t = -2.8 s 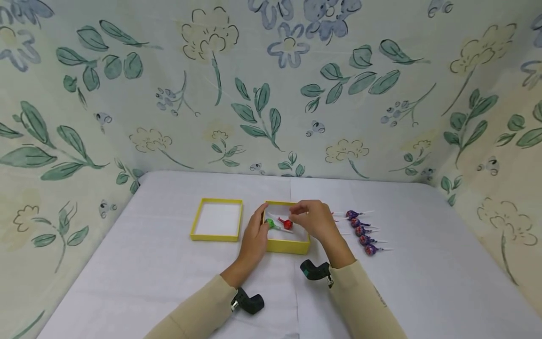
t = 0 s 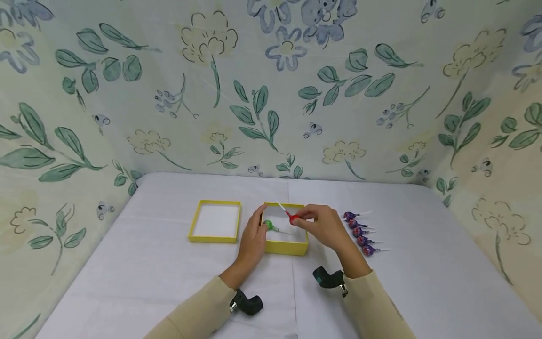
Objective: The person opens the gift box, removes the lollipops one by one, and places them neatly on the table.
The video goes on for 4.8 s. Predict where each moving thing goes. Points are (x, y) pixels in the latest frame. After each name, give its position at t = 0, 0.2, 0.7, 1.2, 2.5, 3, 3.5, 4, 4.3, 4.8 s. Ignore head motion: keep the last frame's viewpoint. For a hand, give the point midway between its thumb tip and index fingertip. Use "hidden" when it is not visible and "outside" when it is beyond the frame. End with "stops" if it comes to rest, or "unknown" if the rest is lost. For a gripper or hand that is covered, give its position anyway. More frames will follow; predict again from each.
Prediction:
red lollipop: (292, 218) (297, 216) (308, 227) (312, 225) (333, 225) (333, 226) (335, 222) (334, 236) (332, 242) (332, 243)
right hand: (298, 221) (304, 220) (313, 218) (320, 213) (354, 215) (356, 218) (360, 223) (359, 232) (355, 235) (354, 236)

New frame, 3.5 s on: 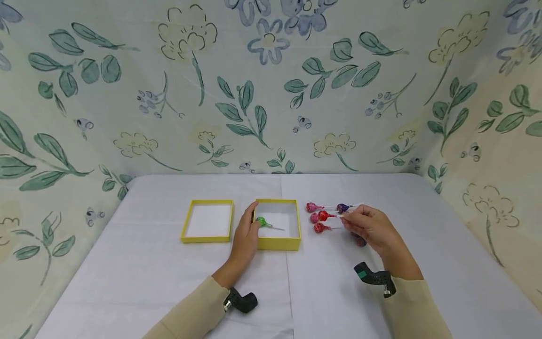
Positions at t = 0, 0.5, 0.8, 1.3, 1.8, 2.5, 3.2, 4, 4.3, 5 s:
red lollipop: (325, 216) (325, 230) (324, 236) (324, 236) (325, 237) stops
right hand: (351, 215) (350, 225) (347, 228) (346, 229) (349, 231) (353, 234) (352, 236) (351, 237) (352, 235) (344, 224)

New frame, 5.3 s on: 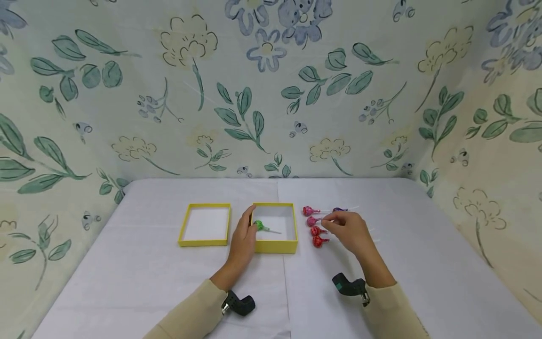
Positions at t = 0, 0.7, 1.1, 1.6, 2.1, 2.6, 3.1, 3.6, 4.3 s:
green lollipop: (262, 227) (262, 227) (262, 227) (262, 227) (259, 224) (259, 225) (259, 225) (259, 224) (260, 213)
right hand: (327, 222) (288, 220) (271, 223) (263, 222) (263, 224) (265, 226) (267, 226) (264, 221) (271, 209)

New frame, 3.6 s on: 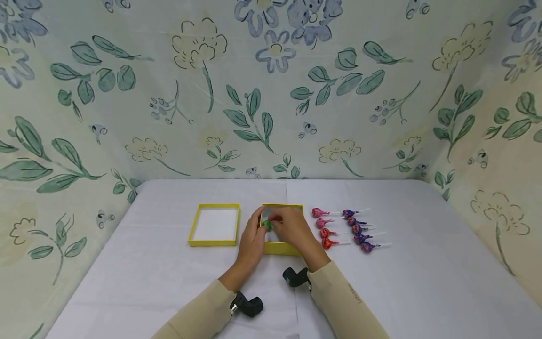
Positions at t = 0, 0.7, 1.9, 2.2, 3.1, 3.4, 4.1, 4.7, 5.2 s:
green lollipop: (268, 225) (269, 214) (286, 214) (300, 217) (329, 242) (329, 248) (332, 252) stops
right hand: (273, 222) (280, 210) (307, 211) (322, 215) (351, 238) (350, 243) (352, 247) (351, 248) (356, 247)

